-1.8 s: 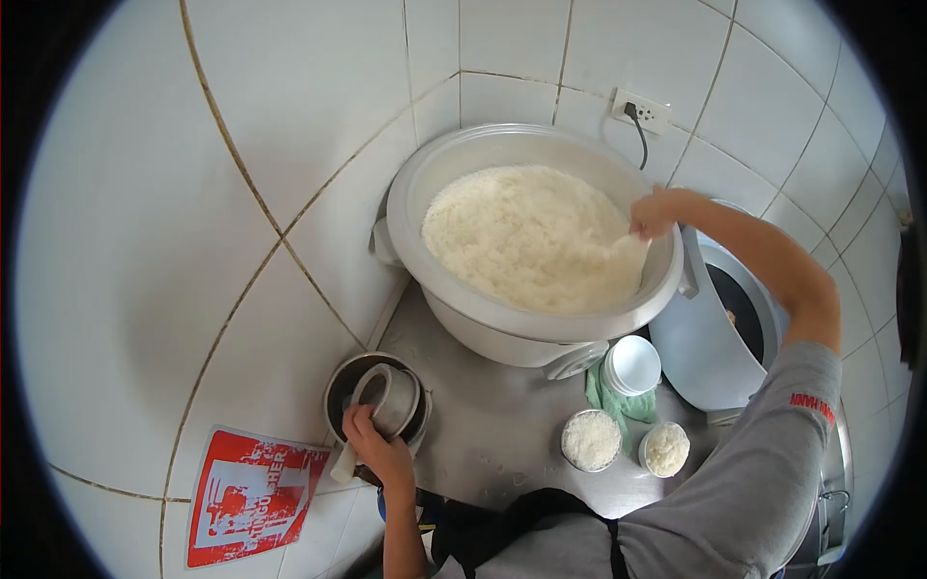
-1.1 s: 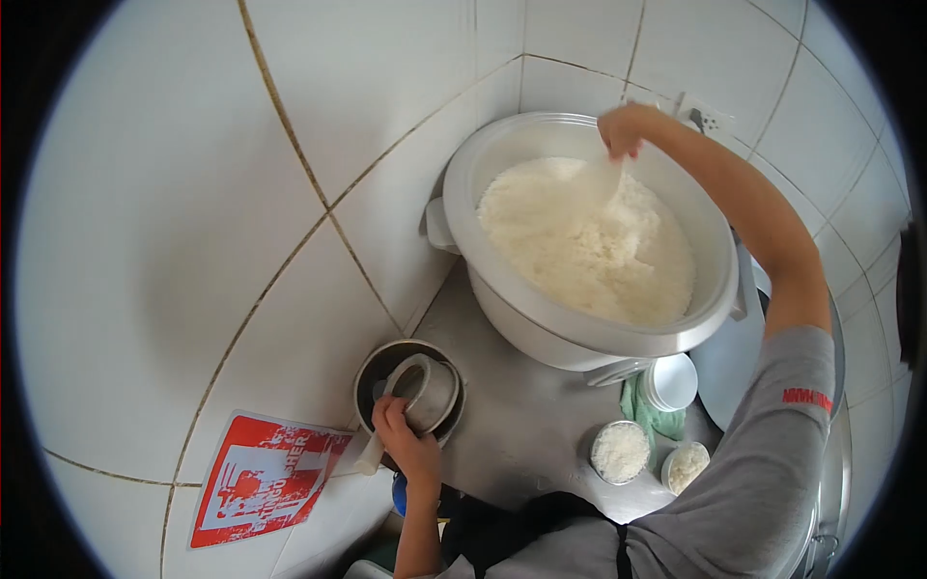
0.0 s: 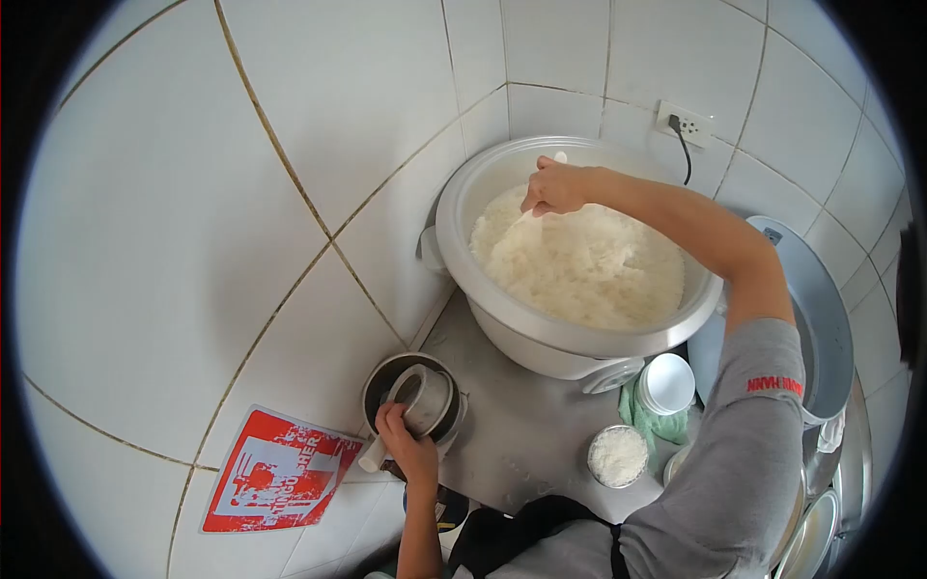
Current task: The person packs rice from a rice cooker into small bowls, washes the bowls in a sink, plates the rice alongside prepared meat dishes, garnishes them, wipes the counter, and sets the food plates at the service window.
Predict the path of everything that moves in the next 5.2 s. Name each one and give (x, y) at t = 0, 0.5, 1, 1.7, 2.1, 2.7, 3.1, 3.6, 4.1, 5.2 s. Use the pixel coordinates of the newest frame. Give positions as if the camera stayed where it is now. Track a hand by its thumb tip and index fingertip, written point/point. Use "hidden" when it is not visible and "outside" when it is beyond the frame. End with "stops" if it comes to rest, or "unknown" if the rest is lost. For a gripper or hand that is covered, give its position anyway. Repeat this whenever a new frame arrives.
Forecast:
white rice paddle: (524, 217) (568, 201) (611, 251) (630, 264) (619, 279) (639, 232) (620, 161) (592, 227) (612, 277) (634, 173)
small metal rice bowl: (422, 398) (427, 399) (427, 406) (427, 399) (432, 391) (501, 212) (566, 226) (526, 220) (498, 218) (585, 176)
left hand: (414, 431)/(404, 405) (414, 431)/(409, 405) (411, 437)/(407, 412) (411, 418)/(419, 396) (412, 401)/(414, 383) (489, 226)/(467, 187) (549, 231)/(541, 221) (510, 228)/(503, 212) (488, 227)/(474, 200) (544, 175)/(570, 175)
right hand: (539, 209)/(537, 211) (592, 195)/(595, 201) (632, 245)/(631, 251) (642, 271)/(635, 268) (621, 283)/(626, 285) (656, 226)/(660, 232) (646, 165)/(641, 159) (616, 229)/(608, 226) (639, 279)/(640, 285) (643, 208)/(628, 199)

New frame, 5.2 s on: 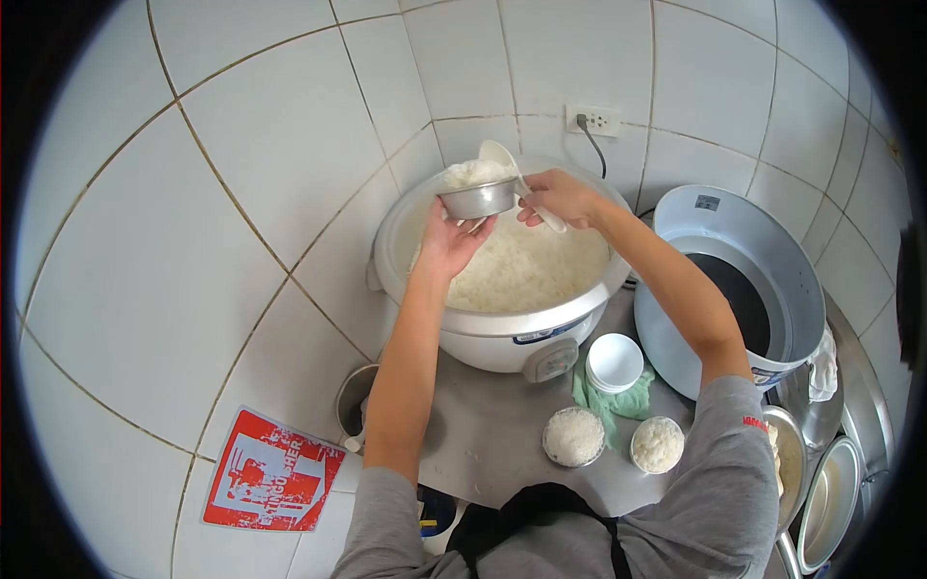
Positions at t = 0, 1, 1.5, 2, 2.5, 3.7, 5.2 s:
white rice paddle: (514, 177) (478, 211) (482, 203) (480, 209) (471, 193) (457, 174) (386, 412)
small metal rice bowl: (477, 190) (464, 222) (460, 218) (460, 232) (450, 211) (423, 229) (419, 476)
steel rice cooker lid: (815, 408) (815, 408) (815, 408) (815, 408) (815, 408) (815, 408) (808, 386)
left hand: (439, 197)/(466, 192) (429, 207)/(460, 199) (425, 206)/(454, 192) (428, 216)/(466, 207) (401, 210)/(425, 179) (379, 229)/(397, 209) (375, 503)/(402, 438)
right hand: (525, 204)/(516, 200) (498, 220)/(499, 224) (514, 220)/(504, 212) (520, 195)/(509, 203) (502, 214)/(492, 204) (465, 215)/(458, 213) (823, 373)/(832, 358)

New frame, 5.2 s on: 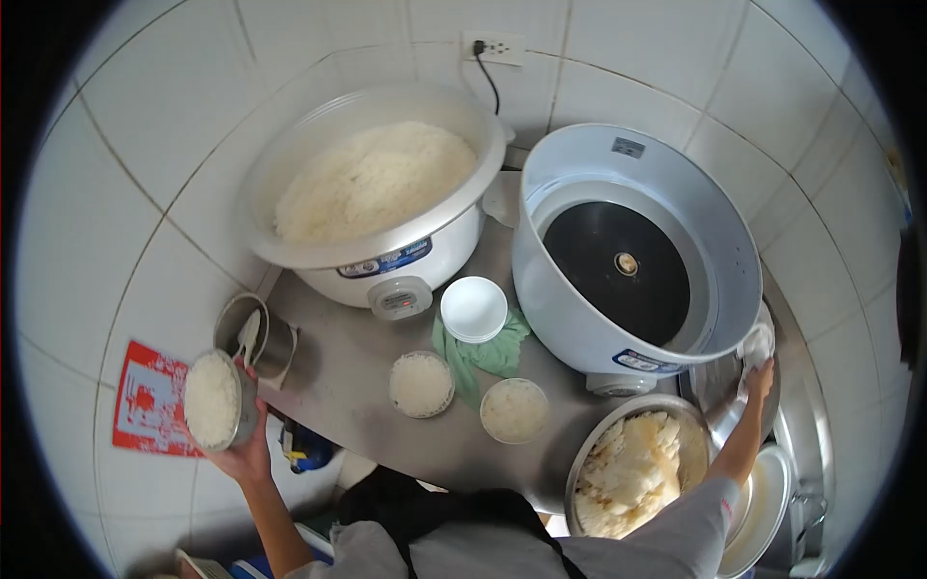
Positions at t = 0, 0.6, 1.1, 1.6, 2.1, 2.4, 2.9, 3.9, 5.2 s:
small metal rice bowl: (219, 400) (281, 390) (295, 411) (314, 387) (366, 364) (404, 370) (407, 406) outside hidden
small metal rice bowl: (422, 384) (422, 384) (422, 384) (422, 384) (422, 384) (422, 396) (428, 421) hidden hidden
steel rice cooker lid: (736, 379) (817, 312) (345, 149) (354, 169) (351, 171) (351, 171) (351, 171) hidden hidden
white cloth: (756, 352) (868, 208) (310, 80) (318, 106) (340, 109) (340, 109) (340, 109) hidden hidden
left hand: (178, 418)/(209, 363) (237, 389)/(281, 350) (260, 399)/(295, 381) (287, 364)/(319, 361) (335, 345)/(367, 340) (374, 345)/(397, 344) (376, 380)/(391, 378) outside unknown
right hand: (755, 369)/(769, 356) (877, 337)/(890, 316) (363, 87)/(357, 63) (352, 111)/(359, 84) (386, 402)/(399, 387) (427, 410)/(442, 396) (460, 435)/(444, 430) outside unknown

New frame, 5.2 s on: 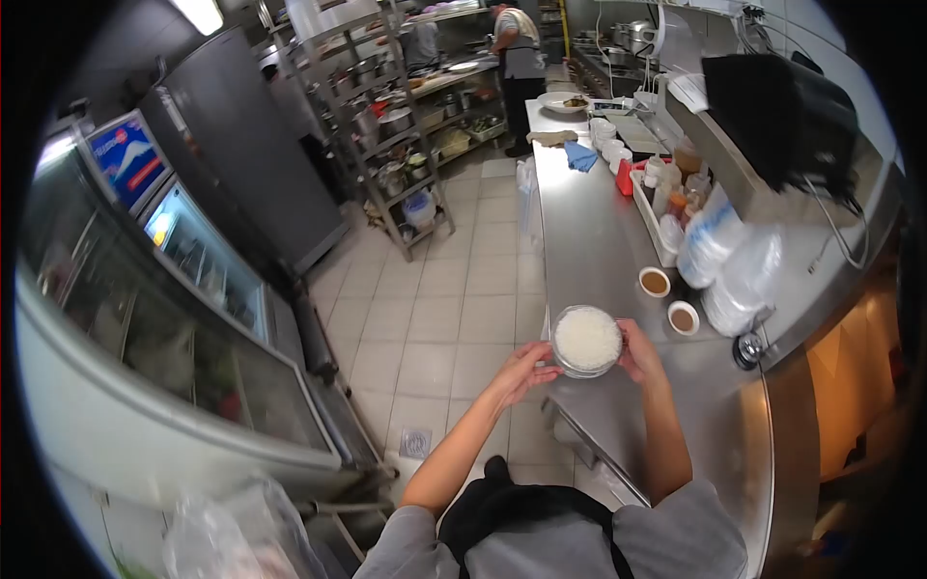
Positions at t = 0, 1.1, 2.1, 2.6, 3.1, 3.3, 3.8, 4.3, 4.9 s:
small metal rice bowl: (587, 339) (562, 123) (454, 82) (453, 62) (461, 67) (462, 69) (469, 58) (465, 70) (501, 119)
small metal rice bowl: (585, 371) (592, 180) stops
left hand: (547, 343)/(553, 347) (536, 114)/(541, 115) (431, 107)/(432, 110) (424, 93)/(424, 96) (436, 71)/(436, 71) (449, 63)/(449, 62) (462, 68)/(462, 67) (460, 65)/(459, 67) (484, 90)/(489, 91)
right hand: (620, 320)/(606, 323) (568, 111)/(570, 112) (459, 75)/(451, 76) (457, 55)/(452, 58) (459, 67)/(459, 65) (460, 69)/(461, 67) (470, 52)/(470, 56) (471, 68)/(470, 69) (497, 113)/(497, 121)

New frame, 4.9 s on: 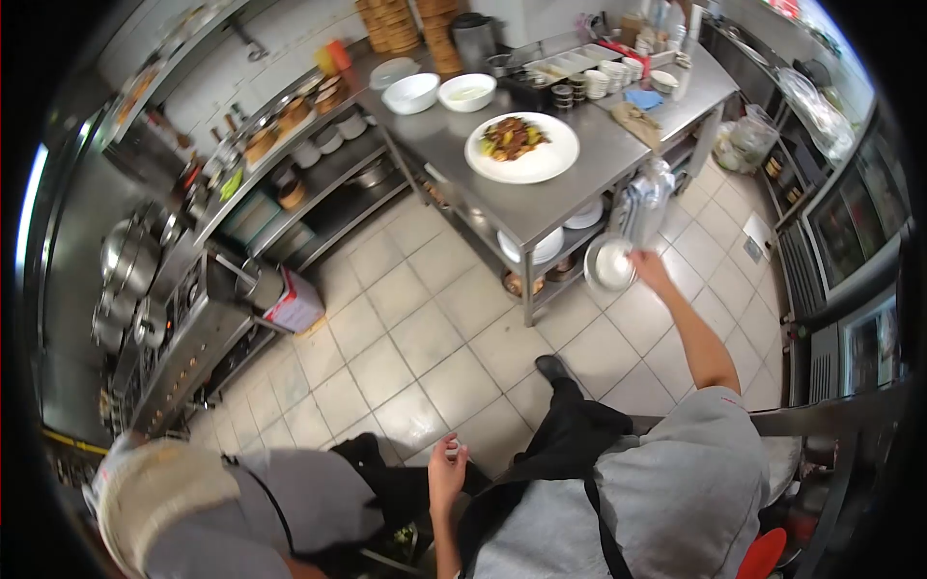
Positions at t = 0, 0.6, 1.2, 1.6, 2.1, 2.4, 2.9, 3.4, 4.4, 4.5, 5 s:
small metal rice bowl: (610, 265) (618, 131) (607, 134) stops
small metal rice bowl: (664, 85) (664, 85) (664, 85) (663, 82) (659, 70) (605, 106) (553, 125) (541, 145) (561, 109) (564, 110) (591, 115)
round metal mold disc: hidden hidden hidden hidden hidden hidden hidden (540, 150) (541, 151) (546, 139) (590, 118)
left hand: (465, 448)/(455, 437) (627, 206)/(620, 199) (657, 94)/(658, 98) (652, 74)/(653, 78) (650, 66)/(645, 67) (604, 110)/(599, 113) (527, 181)/(525, 187) (534, 169)/(519, 163) (553, 154)/(554, 149) (553, 138)/(552, 132) (600, 84)/(592, 76)
right hand: (627, 252)/(629, 257) (636, 123)/(637, 134) (678, 87)/(676, 91) (678, 80)/(673, 80) (673, 73)/(665, 73) (620, 90)/(599, 95) (560, 99)/(546, 112) (550, 151)/(543, 128) (576, 94)/(567, 96) (580, 98)/(573, 98) (611, 101)/(604, 110)

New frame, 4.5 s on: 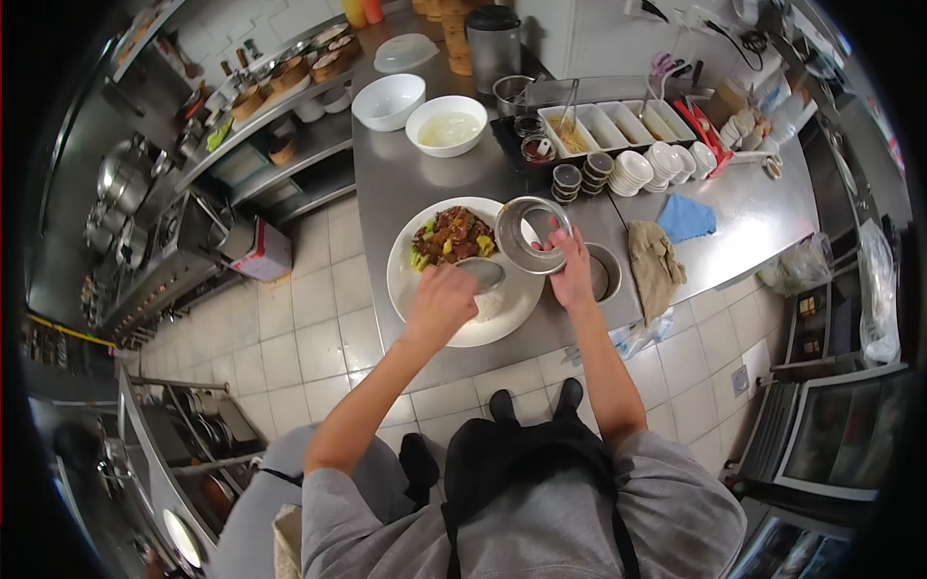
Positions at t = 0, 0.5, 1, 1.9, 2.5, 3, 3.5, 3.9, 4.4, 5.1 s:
small metal rice bowl: (532, 234) (573, 253) (598, 265) stops
beige cloth: (655, 268) (655, 268) (655, 268) (722, 267) (779, 234) (765, 212) (790, 234) (760, 267) (718, 298) (562, 325)
blue cloth: (685, 217) (685, 217) (685, 217) (685, 217) (707, 223) (774, 290) (708, 213) (706, 224) stops
round metal mold disc: (479, 275) (573, 253) (589, 269) (589, 269) (589, 269) (589, 269) (589, 269) (589, 269) (589, 269) hidden
left hand: (468, 301)/(470, 293) (571, 267)/(559, 253) (625, 349)/(615, 335) (700, 299)/(702, 283) (732, 227)/(717, 196) (775, 280)/(782, 275) (755, 225)/(743, 199) (781, 274)/(770, 271) (718, 295)/(726, 294) (496, 387)/(508, 367)
right hand: (561, 232)/(554, 222) (611, 252)/(596, 255) (704, 261)/(687, 248) (734, 280)/(732, 270) (787, 220)/(788, 218) (751, 213)/(746, 200) (806, 223)/(799, 218) (764, 294)/(768, 274) (729, 301)/(719, 286) (538, 303)/(549, 298)

